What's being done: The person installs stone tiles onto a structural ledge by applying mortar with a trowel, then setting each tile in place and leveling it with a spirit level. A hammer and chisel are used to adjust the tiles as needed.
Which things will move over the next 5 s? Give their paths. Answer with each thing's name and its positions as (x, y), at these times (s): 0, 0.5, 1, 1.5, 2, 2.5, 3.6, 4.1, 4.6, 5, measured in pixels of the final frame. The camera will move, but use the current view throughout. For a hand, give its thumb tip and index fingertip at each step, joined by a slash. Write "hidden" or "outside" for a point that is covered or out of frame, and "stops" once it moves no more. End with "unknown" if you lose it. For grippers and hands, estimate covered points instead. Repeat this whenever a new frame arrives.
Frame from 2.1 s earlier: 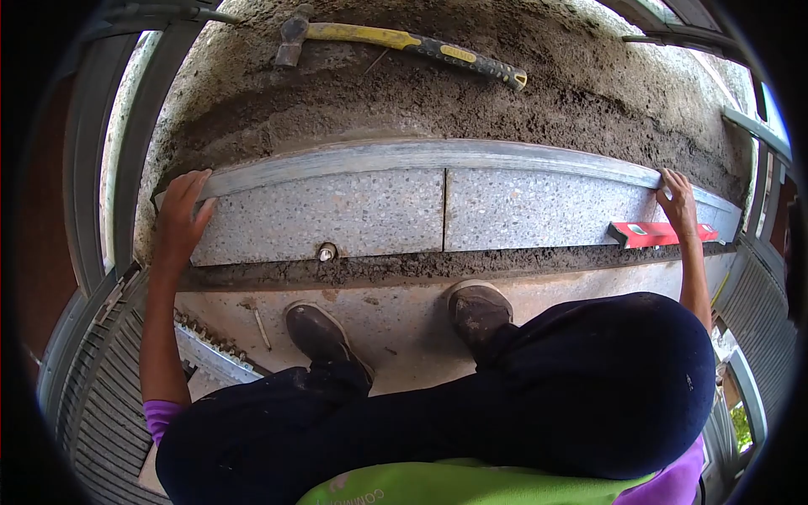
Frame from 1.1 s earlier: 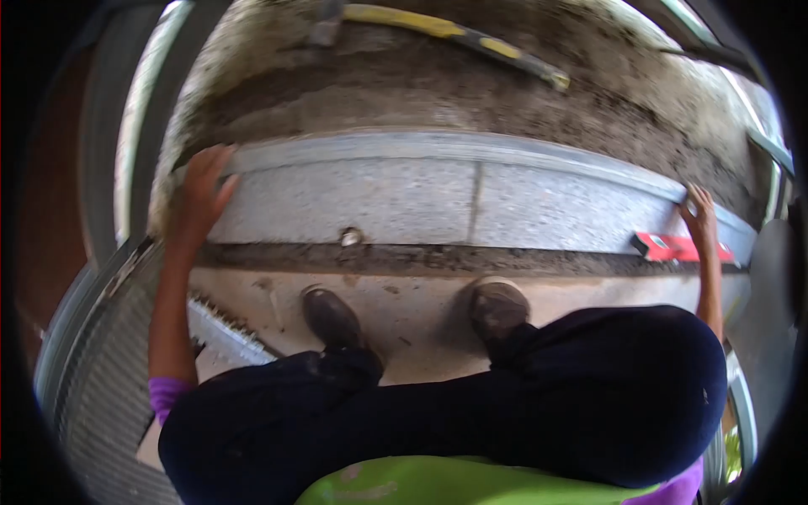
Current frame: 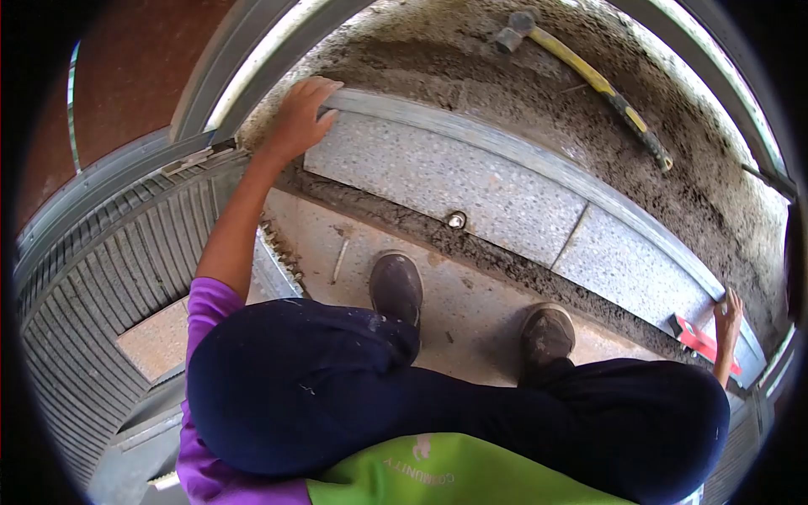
long metal straightedge bar: (568, 173) (578, 181) (566, 176) (569, 175) (573, 182) (577, 197) (588, 187) stops
left hand: (332, 112)/(339, 83) (332, 113)/(342, 82) (291, 113)/(282, 90) (298, 91)/(296, 94) (308, 87)/(302, 96) (309, 93)/(298, 111) (324, 109)/(328, 83) (314, 107)/(325, 81) (305, 106)/(318, 83) (303, 105)/(316, 82)
right hand: (723, 306)/(731, 287) (721, 306)/(730, 286) (721, 305)/(730, 285) (722, 305)/(731, 283) (723, 310)/(730, 287) (726, 308)/(726, 296) (719, 303)/(727, 278) (709, 299)/(718, 272) (713, 304)/(724, 281) (715, 305)/(726, 282)

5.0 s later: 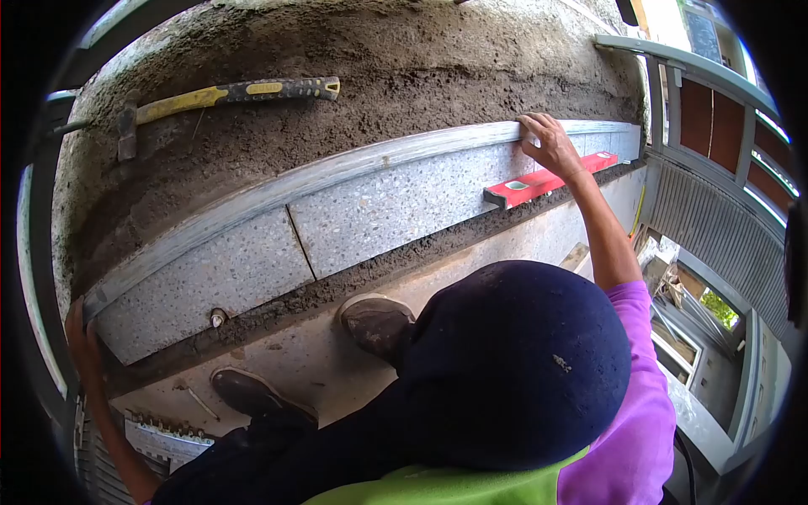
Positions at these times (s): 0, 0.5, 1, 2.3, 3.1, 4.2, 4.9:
long metal straightedge bar: (273, 194) (275, 193) (276, 191) (278, 186) (275, 188) (256, 200) (244, 207)
left hand: (85, 322)/(77, 298) (86, 321)/(77, 297) (85, 322)/(77, 299) (90, 321)/(75, 301) (98, 314)/(80, 292) (118, 314)/(102, 298) (158, 349)/(145, 337)
right hand: (526, 143)/(520, 115) (537, 141)/(533, 115) (535, 139)/(532, 116) (547, 131)/(539, 110) (538, 138)/(532, 114) (321, 193)/(301, 161) (300, 191)/(284, 162)

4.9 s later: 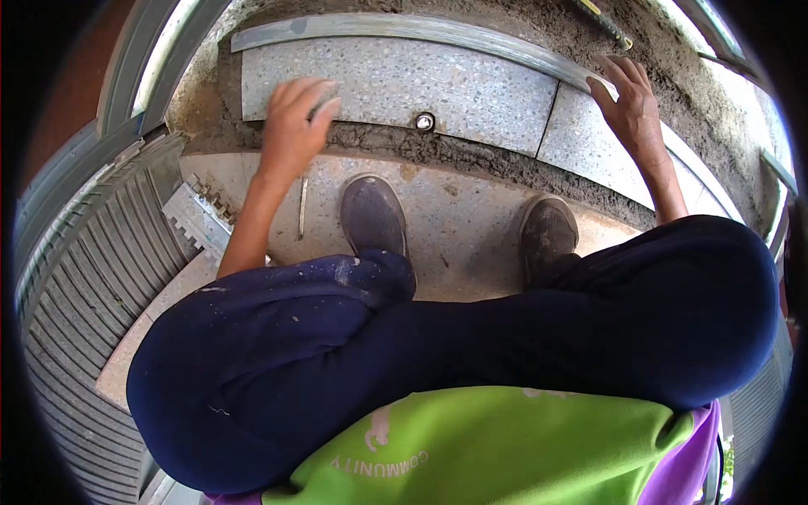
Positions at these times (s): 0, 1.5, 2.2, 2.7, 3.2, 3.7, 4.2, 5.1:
long metal straightedge bar: (535, 57) (531, 52) (535, 46) (537, 38) (538, 35) (538, 35) (538, 35) (541, 65)
thin metal chisel: (303, 207) (303, 207) (303, 207) (303, 207) (303, 205) (294, 207) (285, 224) (285, 224)
left hand: (334, 103)/(331, 82) (298, 66)/(289, 44) (256, 99)/(237, 90) (255, 103)/(236, 94) (302, 200)/(289, 199) (300, 217)/(292, 219) (237, 155)/(237, 163) (291, 45)/(287, 22)
right hand: (595, 81)/(597, 55) (570, 85)/(570, 55) (558, 79)/(562, 48) (573, 85)/(585, 58) (615, 92)/(606, 65) (354, 198)/(360, 185) (463, 75)/(478, 67) (633, 65)/(641, 70)

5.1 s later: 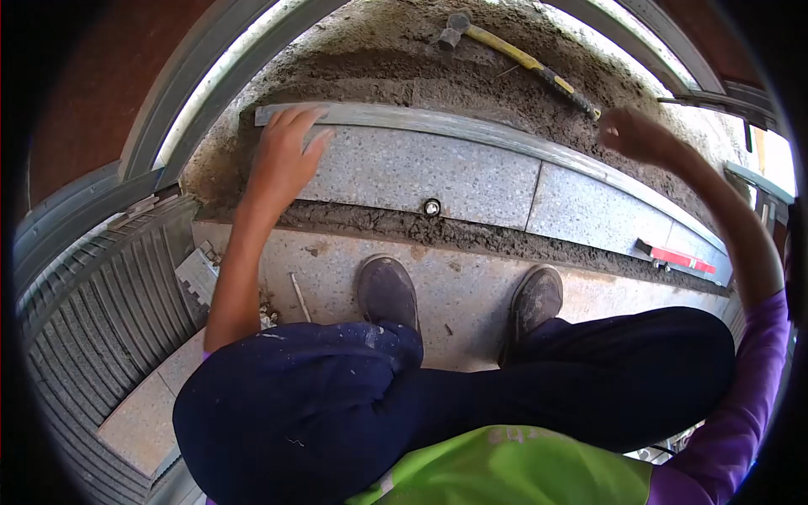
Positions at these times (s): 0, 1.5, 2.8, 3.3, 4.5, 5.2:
yellow and black handled hammer: (528, 62) (520, 43) (524, 58) (489, 73) (492, 91) (482, 91)
thin metal chisel: (300, 298) (355, 70) (382, 70) (451, 71) (393, 83) (397, 90)
left hand: (324, 134)/(321, 109) (331, 77)/(337, 66) (381, 75)/(386, 68) (423, 100)/(433, 90) (399, 89)/(401, 82) (404, 95)/(401, 88)
right hand: (602, 136)/(608, 139) (536, 55)/(539, 59) (517, 64)/(522, 72) (479, 56)/(473, 83) (483, 101)/(485, 96) (476, 98)/(476, 99)

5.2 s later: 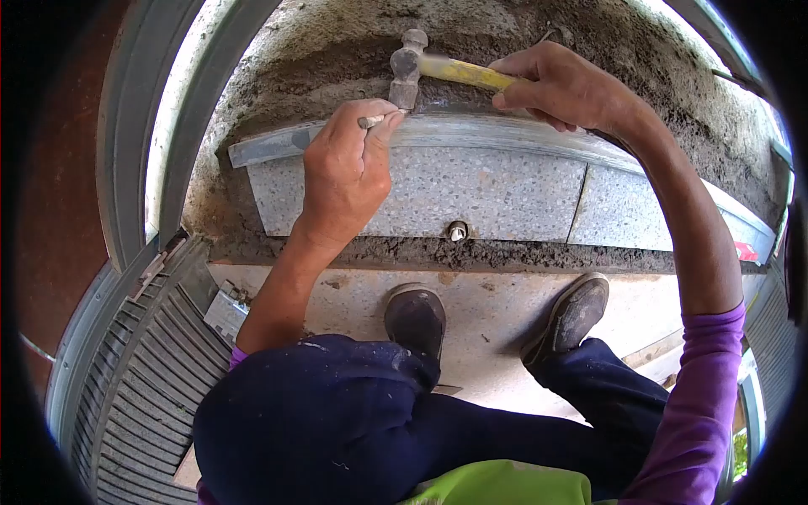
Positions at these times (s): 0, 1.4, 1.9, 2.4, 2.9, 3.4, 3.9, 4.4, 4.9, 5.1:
yellow and black handled hammer: (508, 83) (505, 68) (512, 60) (510, 72) (516, 68) (512, 82) (480, 68) (440, 77) (428, 70) (432, 76)
thin metal chisel: (381, 119) (382, 113) (380, 110) (381, 108) (382, 108) (388, 109) (309, 119) stops
left hand: (394, 119)/(387, 111) (401, 114)/(394, 108) (398, 112)/(392, 107) (398, 111)/(394, 104) (395, 107)/(391, 102) (399, 110)/(397, 105) (320, 116)/(318, 113) stops
right hand: (500, 97)/(499, 91) (507, 85)/(509, 84) (505, 74)/(507, 75) (507, 86)/(503, 82) (514, 80)/(512, 81) (510, 97)/(509, 94) (473, 84)/(469, 66) (436, 89)/(437, 79) (434, 88)/(438, 88) (433, 90)/(439, 91)

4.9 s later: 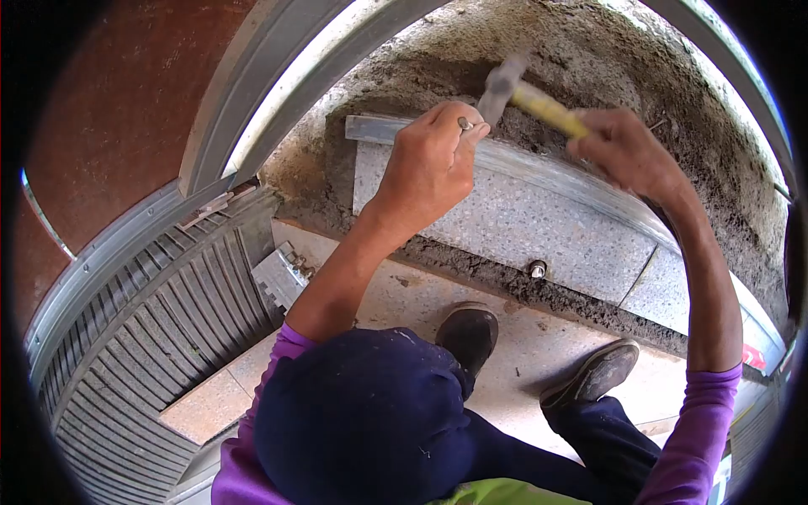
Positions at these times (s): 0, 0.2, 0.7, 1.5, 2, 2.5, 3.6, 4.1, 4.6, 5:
yellow and black handled hammer: (571, 125) (572, 131) (577, 130) (576, 131) (580, 134) (612, 132) (615, 146) (648, 148) (675, 151) (692, 154)
thin metal chisel: (471, 125) (470, 123) (470, 126) (471, 124) (469, 125) (485, 131) (498, 137) (415, 126) (354, 124) (358, 124)
left hand: (479, 135)/(474, 127) (482, 131)/(477, 125) (472, 136)/(473, 124) (480, 130)/(474, 127) (482, 132)/(477, 126) (503, 141)/(495, 138) (507, 139)/(507, 136) unknown
right hand: (574, 144)/(572, 142) (572, 145)/(571, 145) (579, 144)/(577, 139) (574, 149)/(572, 136) (578, 149)/(573, 140) (609, 150)/(604, 130) (626, 169)/(620, 177) unknown

